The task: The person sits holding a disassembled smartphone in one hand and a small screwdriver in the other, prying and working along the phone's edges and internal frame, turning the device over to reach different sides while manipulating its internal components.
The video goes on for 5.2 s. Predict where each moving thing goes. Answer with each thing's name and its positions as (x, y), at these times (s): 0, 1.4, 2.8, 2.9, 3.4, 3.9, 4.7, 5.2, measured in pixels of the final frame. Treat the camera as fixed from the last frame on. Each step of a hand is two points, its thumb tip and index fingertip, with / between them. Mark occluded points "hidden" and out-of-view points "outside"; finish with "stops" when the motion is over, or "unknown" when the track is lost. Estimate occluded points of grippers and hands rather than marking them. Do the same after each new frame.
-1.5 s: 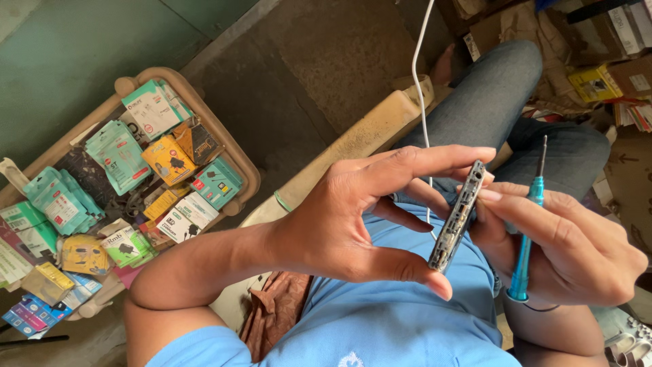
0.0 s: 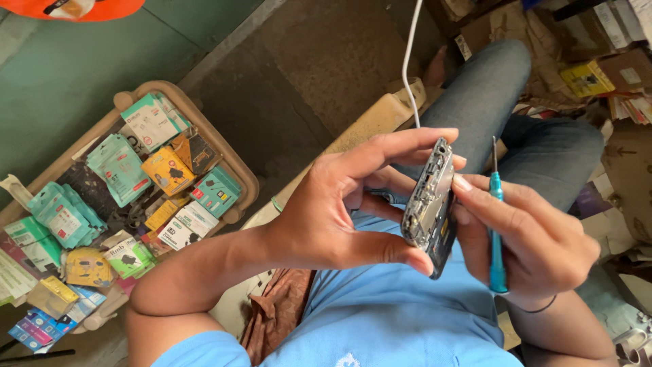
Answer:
disassembled smartphone: (432, 207) (542, 268) (567, 342) (569, 360) (540, 357) (550, 351) (539, 334) (535, 324)
small teal screwdriver: (496, 219) (628, 282) outside outside (634, 332) outside (639, 322) (625, 315)
left hand: (426, 277)/(442, 137) outside/(564, 172) outside/(605, 255) outside/(600, 262) outside/(551, 251) outside/(564, 274) outside/(555, 264) outside/(554, 265)
right hand: (459, 188)/(462, 176) (580, 232)/(586, 226) (620, 295)/(626, 281) (617, 311)/(625, 294) (571, 312)/(587, 287) (570, 304)/(602, 295) (563, 288)/(593, 273) (555, 278)/(585, 269)

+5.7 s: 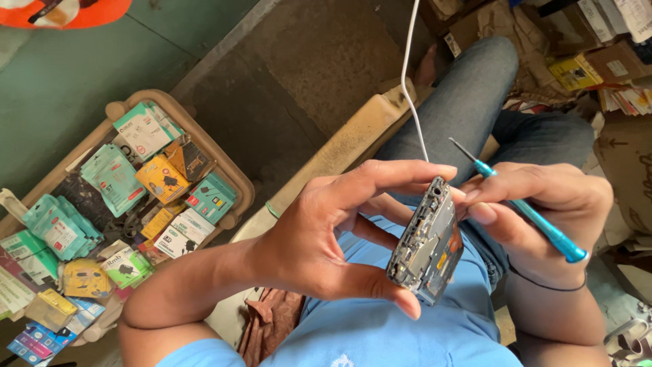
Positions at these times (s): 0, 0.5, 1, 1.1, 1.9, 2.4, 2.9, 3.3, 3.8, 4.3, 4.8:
disassembled smartphone: (427, 242) (429, 238) (428, 242) (428, 243) (429, 248) (430, 246) (429, 240) (430, 236) (431, 233) (429, 225) (431, 222)
small teal screwdriver: (517, 201) (518, 194) (515, 200) (515, 201) (515, 212) (507, 215) (500, 218) (500, 218) (501, 209) (500, 193) (498, 204)
left hand: (409, 316)/(434, 168) (412, 308)/(435, 167) (412, 313)/(435, 175) (413, 315)/(436, 176) (412, 323)/(437, 187) (416, 319)/(435, 188) (417, 304)/(433, 188) (420, 296)/(436, 187) (420, 293)/(437, 182) (418, 286)/(437, 168) (419, 283)/(438, 164)
right hand: (478, 202)/(478, 195) (481, 200)/(480, 189) (485, 214)/(478, 196) (484, 215)/(478, 197) (475, 225)/(477, 205) (462, 213)/(470, 197) (455, 207)/(467, 189) (454, 203)/(471, 188) (456, 202)/(471, 186) (465, 198)/(463, 188) (459, 194)/(467, 182)

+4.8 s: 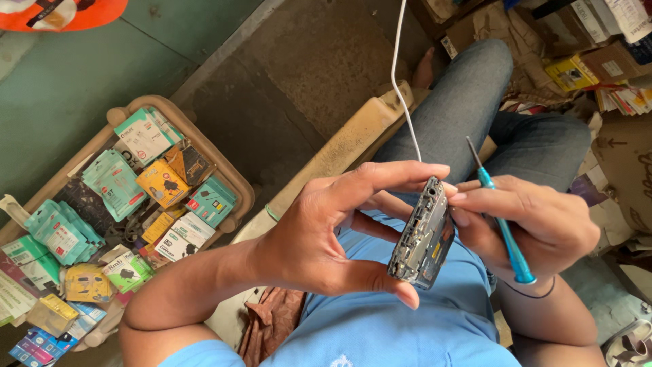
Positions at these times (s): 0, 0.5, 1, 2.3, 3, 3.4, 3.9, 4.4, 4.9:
disassembled smartphone: (423, 234) (424, 234) (433, 229) (430, 222) (436, 214) (449, 216) (456, 211) (457, 218) (447, 217)
small teal screwdriver: (498, 213) (501, 222) (509, 220) (498, 221) (519, 192) (528, 167) (497, 163) (491, 166) (544, 195)
left hand: (407, 307)/(429, 169) (412, 305)/(430, 170) (422, 300)/(436, 167) (423, 293)/(438, 160) (428, 276)/(441, 144) (446, 286)/(464, 132) (436, 295)/(455, 130) (436, 307)/(456, 144) (436, 296)/(462, 133)
right hand: (454, 202)/(463, 188) (452, 198)/(466, 186) (450, 203)/(476, 188) (453, 204)/(465, 186) (474, 182)/(480, 169) (506, 177)/(496, 179) (505, 173)/(491, 174) (508, 178)/(493, 183) (508, 191)/(513, 177)

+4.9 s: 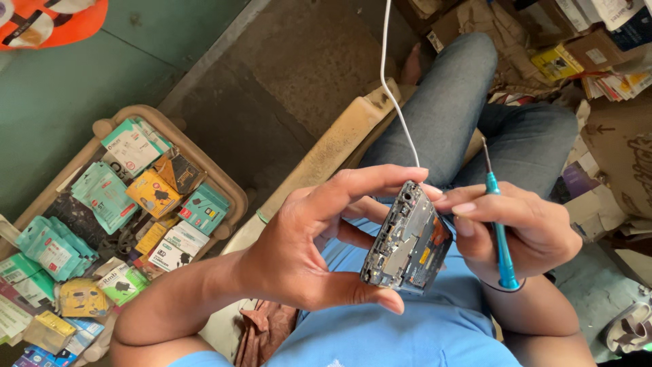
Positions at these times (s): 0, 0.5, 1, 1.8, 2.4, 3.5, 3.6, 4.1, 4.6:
disassembled smartphone: (409, 239) (408, 242) (411, 248) (406, 261) (413, 280) (416, 284) stops
small teal screwdriver: (496, 214) (499, 228) (489, 205) (471, 197) (512, 250) (495, 271) (497, 272) (498, 278) (492, 279)
left hand: (393, 314)/(413, 167) (391, 320)/(410, 174) (391, 327)/(416, 181) (393, 305)/(428, 198) (395, 339)/(420, 216) (408, 356)/(419, 229) (406, 359)/(419, 231) (410, 360)/(423, 234) (412, 357)/(424, 237)
right hand: (465, 210)/(471, 197) (463, 220)/(470, 209) (496, 229)/(485, 223) (504, 222)/(489, 219) (491, 265)/(487, 253) (446, 238)/(462, 232) (444, 244)/(463, 235) (446, 248)/(466, 238) (448, 251)/(458, 240)

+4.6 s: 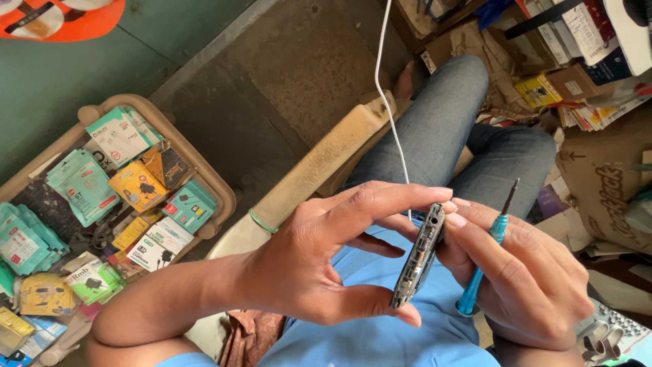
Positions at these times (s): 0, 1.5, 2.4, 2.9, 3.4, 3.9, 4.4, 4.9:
disassembled smartphone: (419, 256) (413, 258) (415, 253) (420, 248) (427, 290) (403, 335) outside outside
small teal screwdriver: (490, 249) (486, 251) (496, 238) (497, 227) (484, 258) (446, 300) (429, 321) (424, 318)
left hand: (410, 325)/(427, 198) (406, 333)/(420, 201) (406, 327)/(426, 195) (413, 321)/(433, 188) (414, 345)/(432, 248) outside/(422, 289) (400, 342)/(416, 333) (400, 342)/(403, 331)
right hand: (445, 223)/(457, 210) (433, 231)/(454, 220) (449, 214)/(466, 203) (450, 206)/(465, 194) (455, 260)/(455, 256) (418, 301)/(419, 297) (405, 330)/(404, 323) (398, 326)/(397, 321)

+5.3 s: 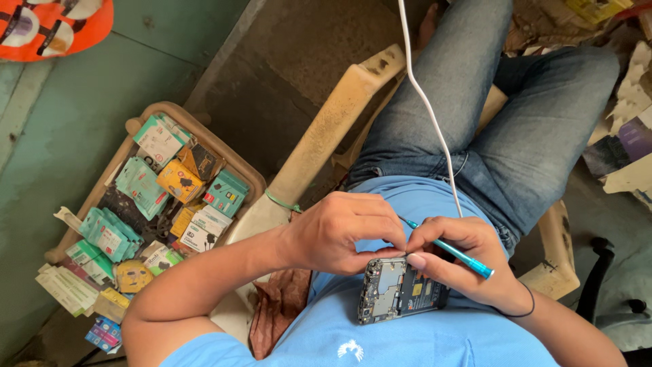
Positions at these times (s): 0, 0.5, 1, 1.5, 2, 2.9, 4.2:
disassembled smartphone: (401, 287) (410, 259) outside outside (201, 19) (174, 35) (159, 65)
small teal screwdriver: (439, 243) (453, 215) outside outside outside outside outside
left hand: (398, 258)/(396, 248) (403, 222)/(402, 214) outside outside outside outside outside
right hand: (416, 259)/(412, 254) (420, 223)/(418, 226) outside outside outside outside (201, 4)/(205, 1)

